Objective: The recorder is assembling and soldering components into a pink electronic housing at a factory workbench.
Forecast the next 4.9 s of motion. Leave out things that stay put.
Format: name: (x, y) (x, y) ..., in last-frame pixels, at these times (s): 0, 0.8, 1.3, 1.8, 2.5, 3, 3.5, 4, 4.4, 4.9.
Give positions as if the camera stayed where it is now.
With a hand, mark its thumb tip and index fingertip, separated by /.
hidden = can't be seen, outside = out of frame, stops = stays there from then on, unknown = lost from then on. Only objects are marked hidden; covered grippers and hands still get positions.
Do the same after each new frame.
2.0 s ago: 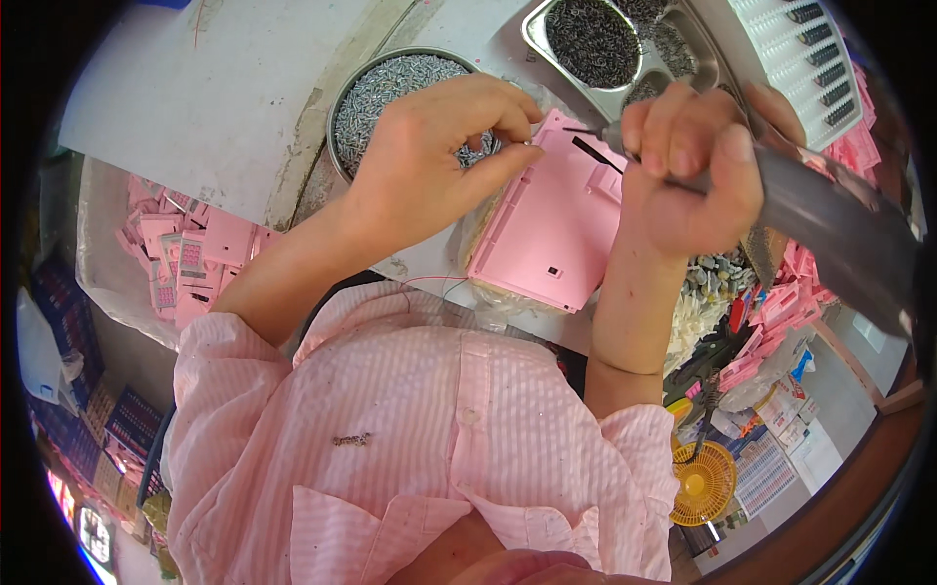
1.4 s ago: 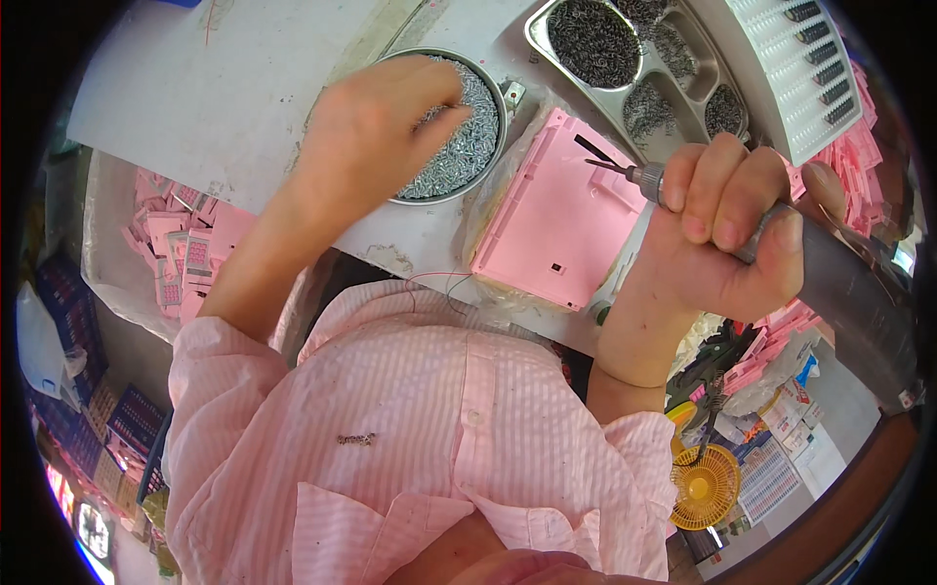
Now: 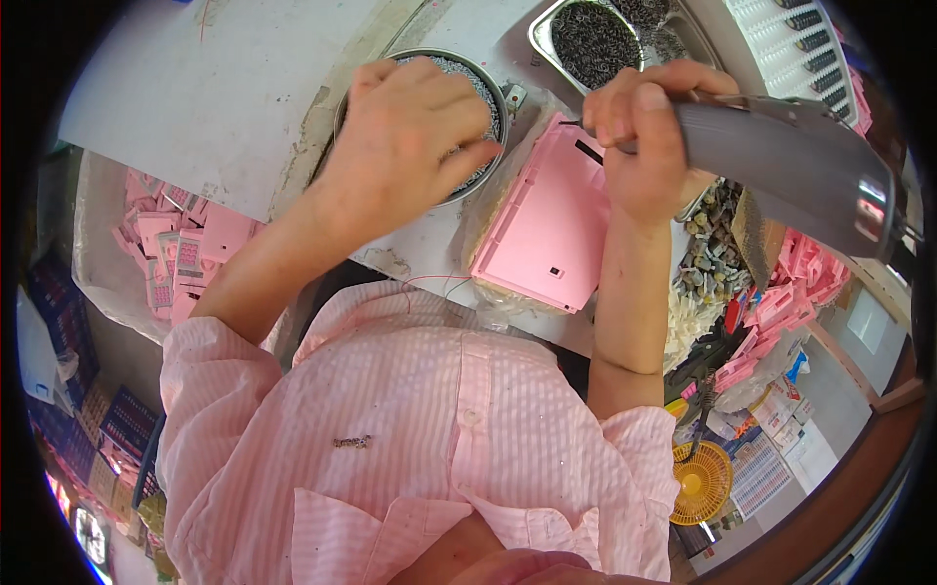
gray electric screwdriver: (754, 154) (750, 254) (759, 277) (720, 385) (680, 404) (802, 369) (819, 307) (872, 243) stops
open pink housing with circuit board: hidden hidden hidden hidden hidden hidden hidden (584, 215) (560, 230) (567, 214)
left hand: (483, 147)/(467, 137) (476, 159)/(479, 135) (461, 144)/(449, 138) (492, 241)/(504, 234) (621, 189)/(648, 169) (160, 236)/(144, 203) unknown
right hand: (654, 94)/(684, 73) (651, 192)/(664, 136) (646, 220)/(674, 161) (652, 360)/(675, 285) (575, 335)/(564, 309) (765, 346)/(800, 288) (748, 308)/(804, 304) (694, 221)/(616, 175) (605, 239)/(621, 246) (533, 358)/(531, 346)

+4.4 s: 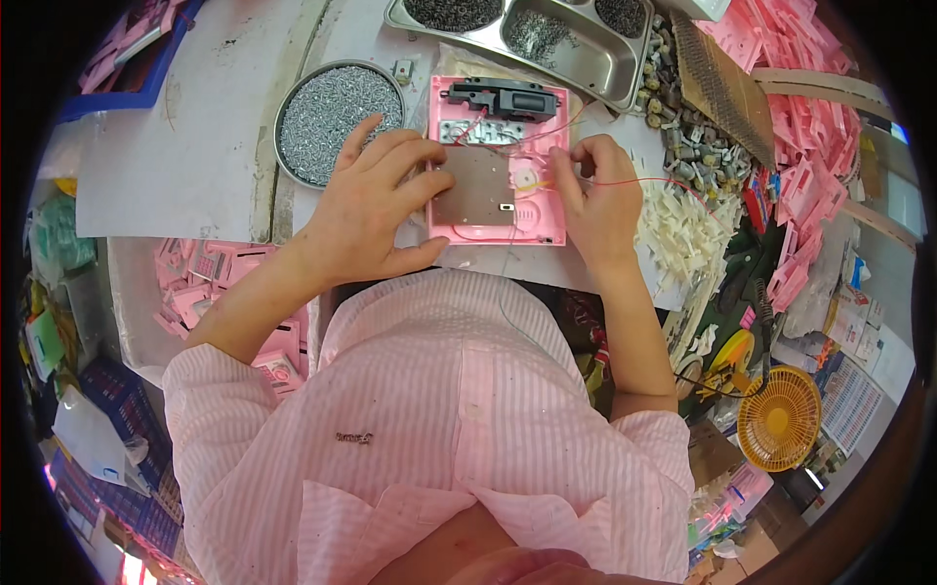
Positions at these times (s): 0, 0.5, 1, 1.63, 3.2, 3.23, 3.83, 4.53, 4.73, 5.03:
open pink housing with circuit board: (498, 161) (498, 144) stops
small round black speaker: hidden hidden hidden hidden (537, 208) (524, 205) (516, 198) stops
white plastic latch with pin: hidden hidden hidden hidden hidden hidden hidden (705, 182) (692, 184) (669, 168)
left hand: (431, 227)/(446, 183) (484, 253)/(516, 217) (442, 226)/(449, 214) (421, 252)/(427, 235) (424, 225)/(428, 209) (424, 224)/(429, 208) (421, 228)/(428, 210) (583, 38)/(576, 36) (554, 19)/(551, 17) (560, 17)/(565, 12)
right hand: (552, 156)/(573, 157) (521, 298)/(511, 283) (490, 261)/(492, 217) (437, 231)/(443, 209) (563, 208)/(573, 193) (552, 209)/(562, 195) (547, 209)/(558, 190) (683, 171)/(695, 167) (670, 177)/(686, 170) (649, 168)/(661, 157)

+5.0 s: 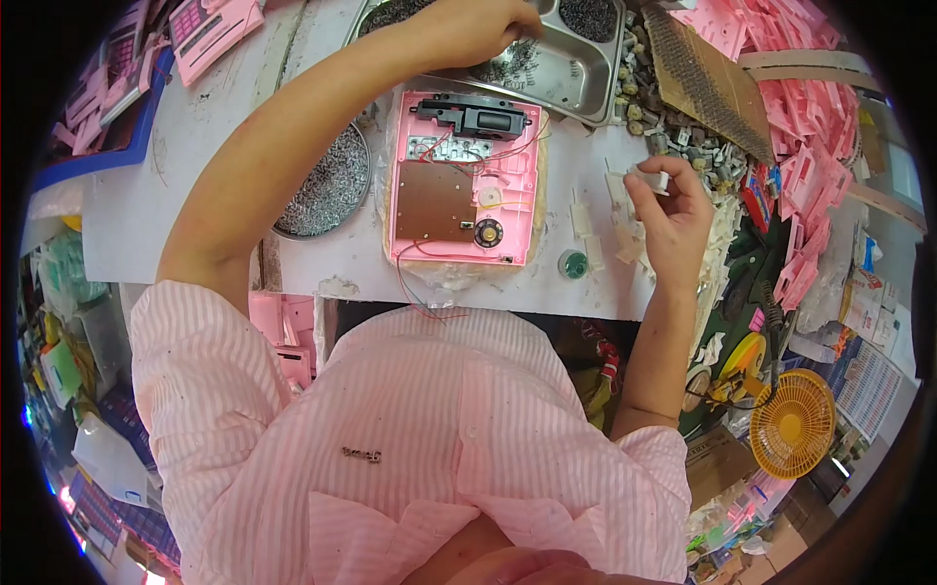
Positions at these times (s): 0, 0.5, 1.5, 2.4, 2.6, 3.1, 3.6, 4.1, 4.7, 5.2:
white plastic latch with pin: (651, 180) (634, 173) (494, 241) (546, 201) (518, 201) (513, 196) (508, 207) (524, 200) (509, 197) (514, 194)
small metal coil spring: hidden hidden (465, 226) (510, 194) (489, 197) (485, 194) (484, 199) (497, 197) (482, 196) hidden
left hand: (519, 30)/(525, 23) (551, 63)/(544, 56) (458, 227)/(478, 234) (471, 225)/(474, 215) (462, 233)/(469, 221) (470, 231)/(473, 217) (467, 228)/(471, 216) (464, 233)/(469, 225) stops
right hand: (630, 182)/(642, 168) (611, 174)/(622, 160) (520, 271)/(511, 239) (565, 219)/(571, 195) (546, 216)/(546, 190) (540, 216)/(536, 190) (539, 226)/(536, 200) (545, 217)/(546, 191) (535, 214)/(531, 186) (582, 191)/(587, 167)

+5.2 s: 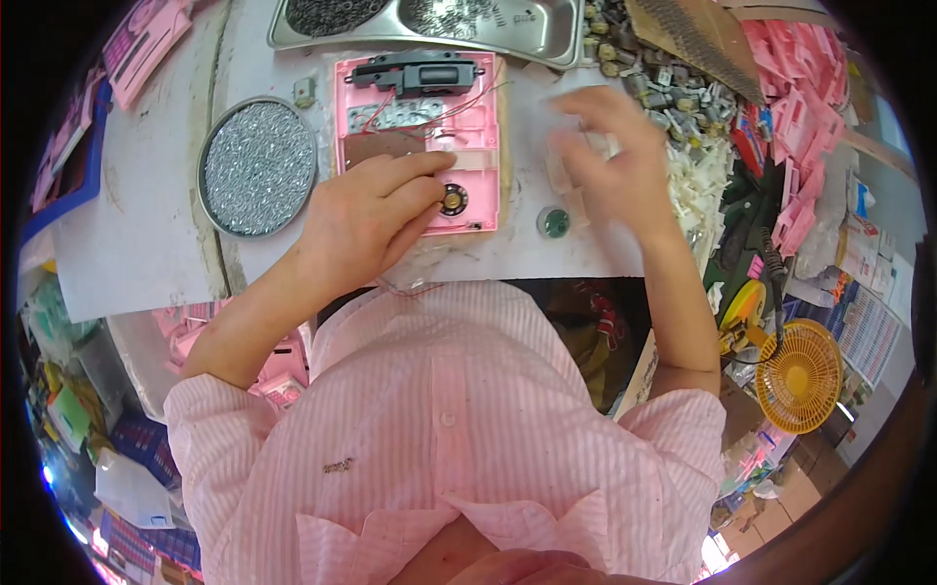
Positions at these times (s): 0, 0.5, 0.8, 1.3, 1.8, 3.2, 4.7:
small metal motor: hidden (550, 113) (567, 119) (642, 183) (644, 182) (569, 221) (494, 273)
left hand: (431, 208)/(435, 193) (492, 156)/(495, 119) (572, 133)/(565, 108) (643, 197)/(649, 178) (649, 75)/(637, 61) (435, 252)/(447, 237) (456, 274)/(456, 258)
right hand: (556, 143)/(559, 115) (567, 120)/(566, 99) (560, 160)/(567, 127) (624, 216)/(622, 195) (644, 210)/(639, 147) (575, 240)/(561, 207) (487, 295)/(505, 255)

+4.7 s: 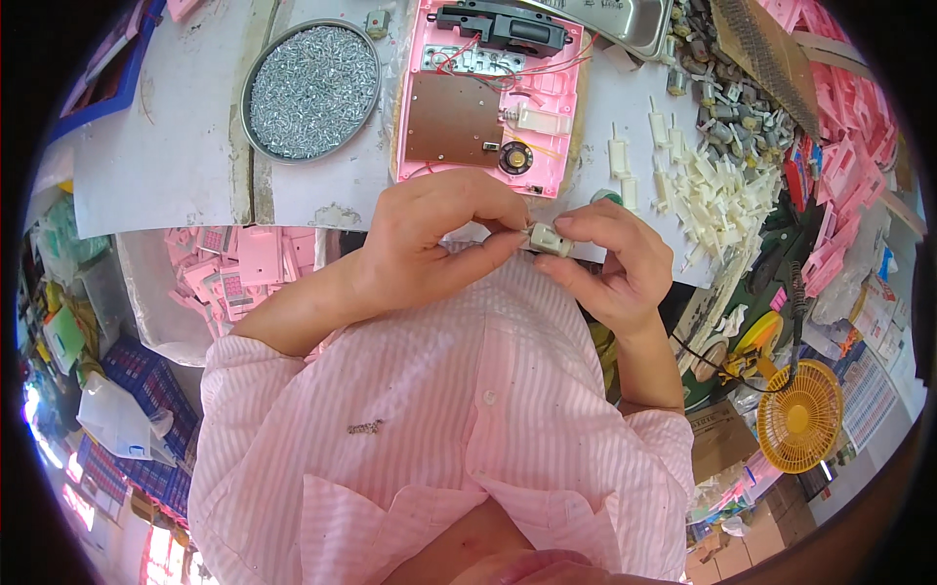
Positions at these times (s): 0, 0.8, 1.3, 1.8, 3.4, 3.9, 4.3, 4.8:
small metal motor: (548, 240) (621, 174) (584, 128) (550, 75) (540, 76) (548, 78) (553, 79) (560, 80)
left hand: (507, 234)/(514, 215) (546, 117)/(558, 83) (486, 87)/(479, 75) (480, 101)/(474, 88) (475, 72)/(468, 60) (465, 73)/(454, 60) (464, 65)/(459, 50) (536, 105)/(553, 90)
right hand: (535, 262)/(563, 223) (619, 195)/(626, 155) (592, 144)/(602, 126) (556, 96)/(564, 87) (535, 93)/(544, 74) (496, 79)/(506, 71) (515, 82)/(524, 75) (557, 121)/(568, 109)

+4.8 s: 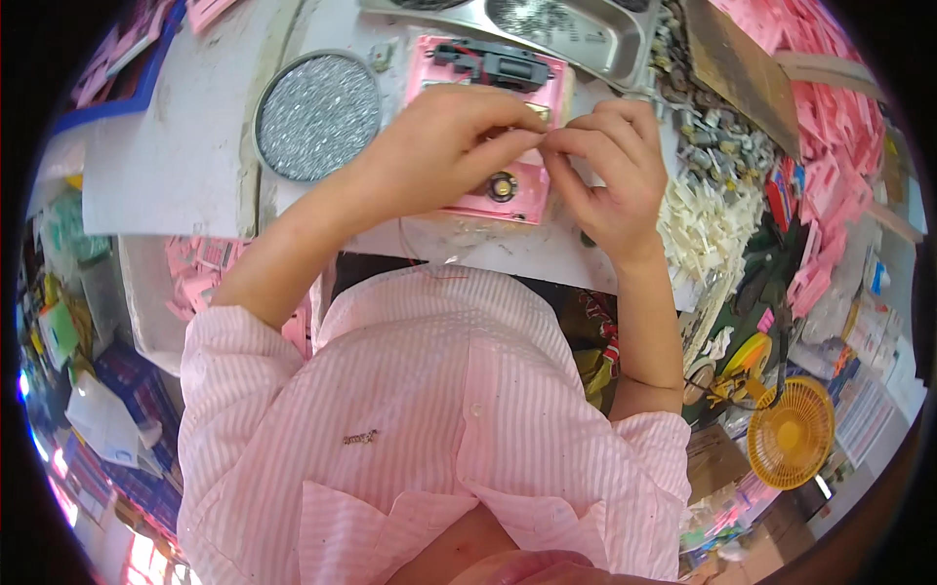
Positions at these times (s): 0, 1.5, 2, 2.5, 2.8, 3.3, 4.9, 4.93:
black soldering iron: hidden (613, 143) (641, 171) (625, 230) (621, 226) (622, 230) (645, 230) (647, 229)
right hand: (540, 152)/(549, 140) (545, 144)/(576, 78) (592, 170)/(624, 136) (599, 213)/(621, 193) (595, 210)/(617, 190) (593, 214)/(616, 196) (620, 215)/(652, 203) (621, 215)/(654, 204)

